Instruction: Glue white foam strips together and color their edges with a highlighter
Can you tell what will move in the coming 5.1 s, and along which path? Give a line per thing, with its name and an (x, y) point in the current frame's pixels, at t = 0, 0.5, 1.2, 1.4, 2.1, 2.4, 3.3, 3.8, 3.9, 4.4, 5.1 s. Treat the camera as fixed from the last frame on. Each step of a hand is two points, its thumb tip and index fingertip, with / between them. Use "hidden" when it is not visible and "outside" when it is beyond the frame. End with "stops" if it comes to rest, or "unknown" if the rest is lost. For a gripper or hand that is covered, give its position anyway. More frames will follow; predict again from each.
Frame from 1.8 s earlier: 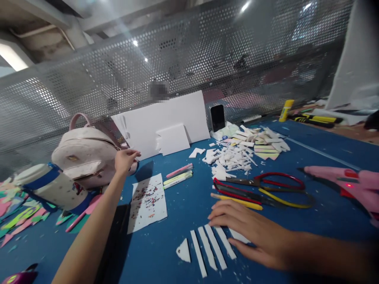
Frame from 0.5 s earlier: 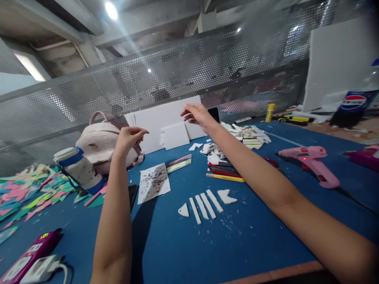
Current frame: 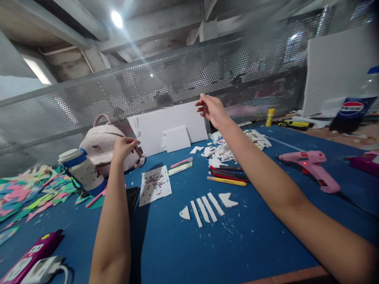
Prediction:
left hand: (139, 139)/(138, 140) (138, 130)/(143, 133) (185, 149)/(185, 145) (196, 157)/(196, 156) (147, 125)/(148, 126) (149, 126)/(151, 128) (169, 128)/(169, 125) (168, 134)/(175, 136) (168, 134)/(174, 138) (164, 142)/(164, 144) (163, 134)/(163, 136)
right hand: (199, 92)/(200, 103) (203, 89)/(206, 100) (177, 95)/(184, 109) (178, 91)/(185, 108) (197, 88)/(194, 98) (187, 104)/(187, 106) (159, 140)/(161, 145) (186, 98)/(179, 104) (194, 92)/(186, 95) (219, 82)/(205, 81) (176, 115)/(174, 122)

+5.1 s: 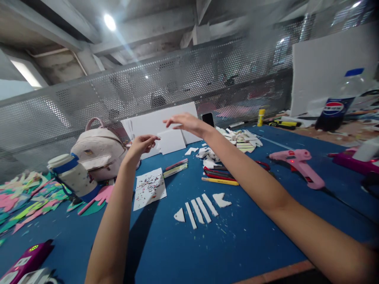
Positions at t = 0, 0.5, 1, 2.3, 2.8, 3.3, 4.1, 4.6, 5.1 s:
left hand: (156, 137)/(157, 139) (151, 132)/(152, 134) (153, 140)/(152, 141) (153, 137)/(153, 137) (153, 136)/(153, 137) (149, 136)/(150, 137) (149, 133)/(153, 135) (165, 145)/(163, 144) (165, 148)/(164, 147)
right hand: (168, 118)/(166, 124) (166, 130)/(167, 130) (160, 138)/(161, 136) (160, 149)/(160, 150) (161, 154)/(161, 154) (163, 150)/(161, 150) (163, 148)/(162, 147) (162, 148)/(161, 147) (169, 113)/(164, 111)

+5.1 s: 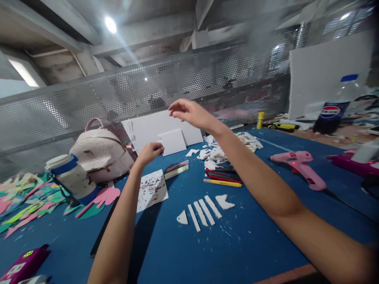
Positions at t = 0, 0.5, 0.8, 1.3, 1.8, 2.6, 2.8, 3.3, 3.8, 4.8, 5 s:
scissors with red and yellow handles: (250, 170) (250, 170) (240, 172) (238, 168) (217, 146) (184, 150) (179, 150) (184, 156) stops
left hand: (167, 149)/(166, 148) (166, 148)/(164, 148) (166, 149)/(164, 149) (166, 151)/(165, 150) (167, 152)/(165, 151) (166, 150)/(164, 149) (166, 150)/(164, 150) (171, 149)/(169, 151) (190, 171)/(183, 174) (176, 194)/(184, 194) (166, 190)/(171, 189)
right hand: (172, 114)/(168, 112) (228, 161)/(228, 162) (246, 176)/(245, 171) (249, 170)/(249, 164) (226, 147)/(228, 139) unknown

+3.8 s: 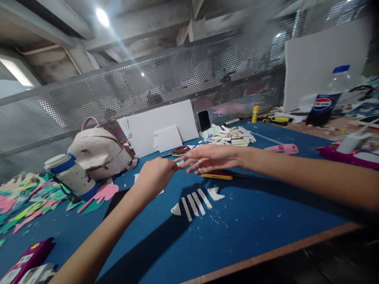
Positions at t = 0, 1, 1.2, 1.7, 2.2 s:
left hand: (181, 166)/(176, 169) (166, 187)/(175, 188) (156, 184)/(162, 184) (153, 189)/(152, 189) (189, 196)/(196, 202)
right hand: (185, 158)/(181, 162) (200, 183)/(197, 186) (203, 177)/(205, 179) (207, 179)/(211, 180) (195, 177)/(195, 181)

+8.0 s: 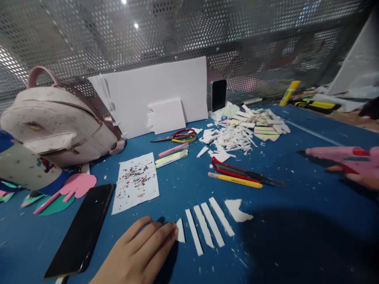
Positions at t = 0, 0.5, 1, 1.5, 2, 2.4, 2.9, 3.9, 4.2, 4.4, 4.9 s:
pink hot glue gun: hidden hidden (227, 206) (215, 206) (214, 206) (214, 208) (214, 208) (215, 208) (213, 206) stops
left hand: (165, 263)/(180, 235) (169, 273)/(179, 234) (160, 267)/(177, 234) (159, 255)/(176, 235) (165, 255)/(177, 230) (159, 249)/(176, 231) (173, 260)/(183, 227) (159, 251)/(176, 232) (161, 253)/(176, 233) (159, 252)/(176, 233) (163, 254)/(177, 232)

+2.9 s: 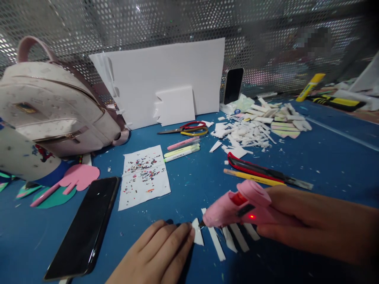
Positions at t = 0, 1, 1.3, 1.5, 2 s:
left hand: (194, 267)/(205, 232) (179, 258)/(196, 236) (181, 260)/(196, 237) stops

